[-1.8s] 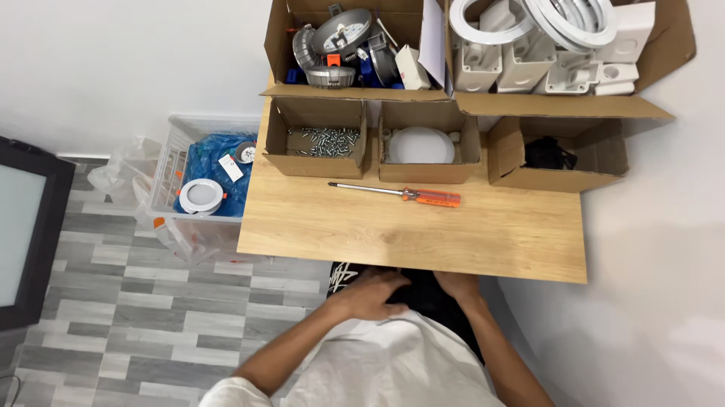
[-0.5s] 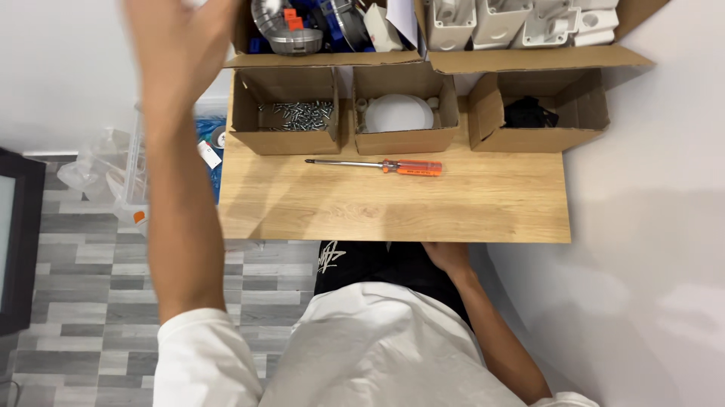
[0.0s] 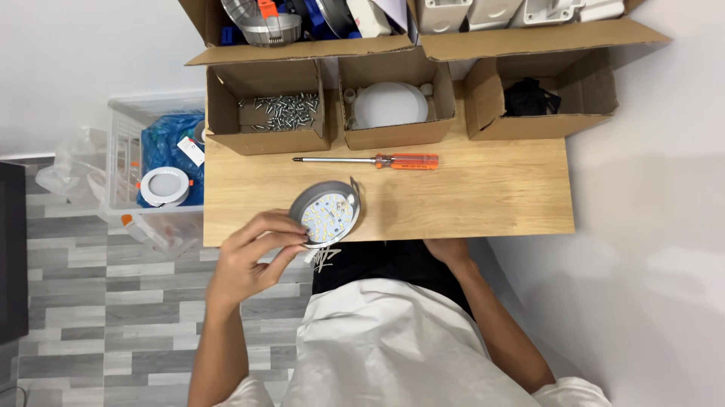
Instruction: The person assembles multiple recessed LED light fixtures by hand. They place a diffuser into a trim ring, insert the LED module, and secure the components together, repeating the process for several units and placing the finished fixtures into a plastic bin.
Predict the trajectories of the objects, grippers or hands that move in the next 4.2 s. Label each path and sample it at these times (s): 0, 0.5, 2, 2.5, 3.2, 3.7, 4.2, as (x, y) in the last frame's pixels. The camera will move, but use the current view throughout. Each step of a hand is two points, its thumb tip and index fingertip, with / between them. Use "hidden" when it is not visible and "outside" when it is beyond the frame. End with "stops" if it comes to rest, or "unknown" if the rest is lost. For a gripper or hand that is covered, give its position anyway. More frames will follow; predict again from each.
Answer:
dark gray LED module: (325, 214) (306, 202) (302, 197) stops
frosted diffuser disc: (390, 106) (390, 106) (398, 101) (393, 141) (378, 272) (378, 297) (382, 296)
left hand: (305, 247)/(307, 247) (287, 238)/(293, 237) (366, 113)/(400, 99) (366, 141)/(376, 113) (354, 276)/(413, 253) (363, 297)/(417, 288) (368, 291)/(421, 287)

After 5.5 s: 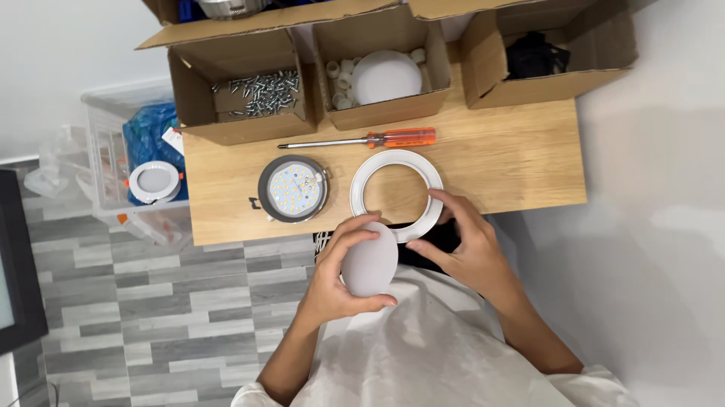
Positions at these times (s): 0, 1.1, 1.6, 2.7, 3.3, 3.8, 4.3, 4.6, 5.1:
dark gray LED module: (293, 189) (293, 189) (293, 189) (293, 189) (291, 185) (311, 184) (300, 213) (351, 245) (407, 235)
frosted diffuser disc: (369, 260) (403, 184) (396, 182) (389, 186) (378, 191) stops
left hand: (401, 313)/(380, 242) (429, 232)/(409, 175) (401, 225)/(396, 192) (410, 221)/(398, 195) (333, 213)/(325, 200) (352, 208)/(326, 150) (328, 234)/(312, 188) (375, 280)/(372, 223) (389, 281)/(387, 240)
right hand: (415, 247)/(436, 193) (444, 187)/(443, 171) (447, 184)/(443, 170) (440, 177)/(440, 166) (443, 173)/(443, 167) (441, 175)/(445, 168) (440, 176)/(444, 168) (390, 264)/(392, 214) (420, 254)/(441, 216)

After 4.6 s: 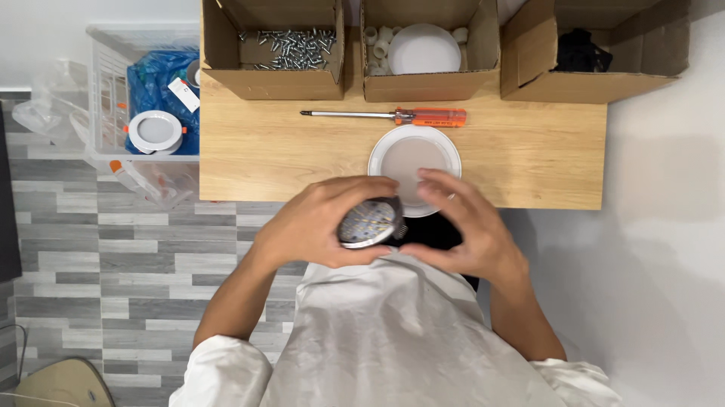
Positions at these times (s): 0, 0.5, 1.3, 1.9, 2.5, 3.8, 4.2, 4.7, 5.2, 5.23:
dark gray LED module: (369, 222) (427, 219) (422, 185) (421, 170) stops
left hand: (392, 259)/(397, 201) (409, 261)/(411, 220) (400, 203)/(393, 160) (398, 185)/(398, 147) (395, 180)/(397, 155) (394, 177)/(396, 153) (394, 180)/(397, 154) (404, 183)/(400, 149) (406, 217)/(434, 145) (407, 217)/(435, 145)
right hand: (406, 246)/(419, 195) (439, 240)/(465, 204) (443, 208)/(468, 178) (446, 179)/(473, 178) (439, 178)/(466, 185) (437, 178)/(463, 181) (437, 181)/(463, 184) stops

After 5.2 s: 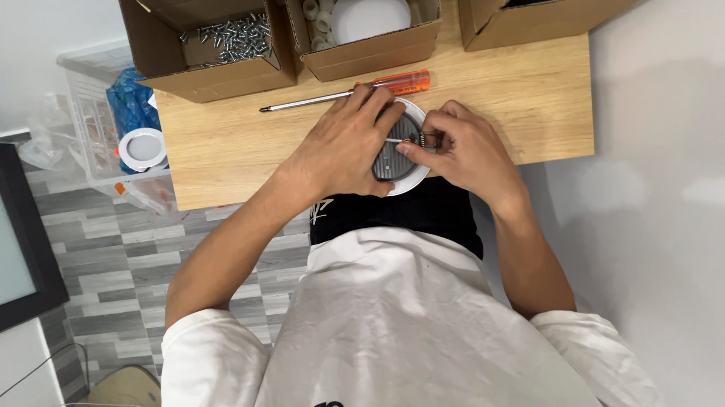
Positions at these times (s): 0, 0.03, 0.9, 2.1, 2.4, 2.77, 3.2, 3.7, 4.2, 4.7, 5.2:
dark gray LED module: (395, 148) (395, 148) (401, 168) (398, 199) (401, 200) (398, 192) (395, 195) (390, 199) (390, 200) (379, 204) (372, 213)
white trim ring: (398, 147) (398, 147) (414, 168) (424, 200) (430, 201) (421, 195) (417, 194) (409, 203) (409, 202) (396, 205) (390, 215)
left hand: (384, 197)/(400, 116) (385, 196)/(400, 116) (392, 218)/(408, 134) (407, 258)/(407, 157) (422, 250)/(415, 156) (410, 220)/(408, 154) (410, 240)/(398, 162) (395, 238)/(394, 164) (386, 220)/(402, 164) (369, 214)/(389, 171) (367, 225)/(380, 179)
right hand: (406, 159)/(433, 154) (406, 159)/(433, 154) (416, 200)/(438, 157) (401, 282)/(431, 150) (398, 280)/(441, 145) (394, 275)/(429, 142) (412, 267)/(418, 143) (396, 254)/(420, 145) (392, 276)/(421, 165) (383, 276)/(403, 178) (372, 256)/(399, 179)

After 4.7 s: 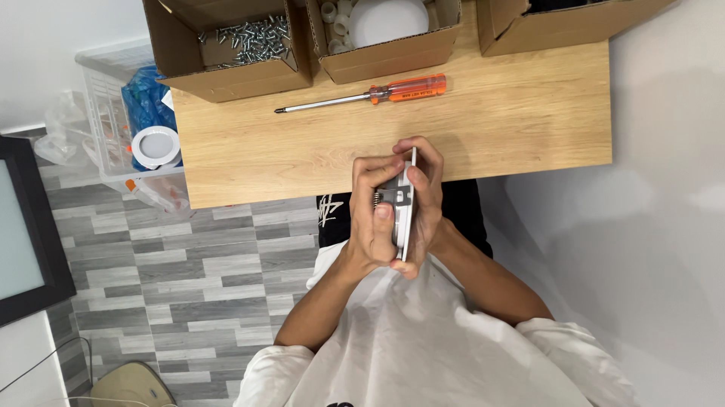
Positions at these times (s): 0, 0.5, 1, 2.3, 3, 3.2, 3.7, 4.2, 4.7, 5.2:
dark gray LED module: (391, 203) (384, 212) (375, 193) (398, 169) hidden hidden hidden hidden hidden hidden
frosted diffuser disc: hidden hidden hidden (402, 198) (379, 190) (341, 162) (193, 175) (124, 120) (134, 94) (150, 97)
white trim ring: (408, 205) (404, 215) (393, 209) (403, 193) (380, 190) (342, 162) (193, 174) (124, 120) (134, 94) (150, 97)
left hand: (381, 213)/(401, 170) (378, 224)/(392, 178) (370, 213)/(388, 163) (356, 204)/(373, 165) (326, 176)/(344, 160) (288, 172)/(302, 154) (144, 203)/(163, 177) (124, 131)/(126, 141) (133, 102)/(131, 106) (130, 88)/(152, 89)
right hand: (393, 277)/(416, 177) (382, 256)/(413, 178) (385, 268)/(404, 148) (427, 204)/(430, 166) (452, 175)/(426, 158) (436, 173)/(419, 148) (441, 152)/(439, 146) (438, 139)/(440, 141) (439, 148)/(439, 147) (427, 147)/(426, 151)

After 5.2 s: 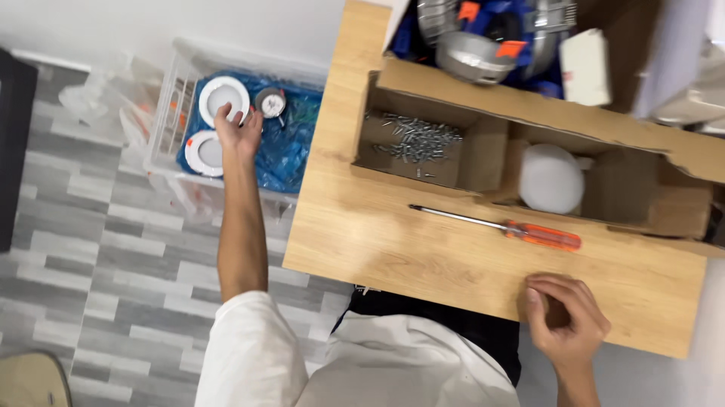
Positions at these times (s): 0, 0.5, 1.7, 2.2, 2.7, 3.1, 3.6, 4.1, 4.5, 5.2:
white-faced LED module with wired driver: hidden hidden outside (501, 43) (461, 129) (410, 236) (253, 198) (434, 253) (441, 247) (442, 246)
left hand: (230, 101)/(243, 105) (251, 49)/(254, 28) outside unknown
right hand: (536, 292)/(533, 294) (531, 298)/(531, 300) (533, 301)/(537, 301) (538, 300)/(541, 302) (535, 301)/(538, 302) (534, 297)/(536, 298) (531, 297)/(535, 298) (520, 297)/(526, 293) (528, 306)/(533, 301) unknown

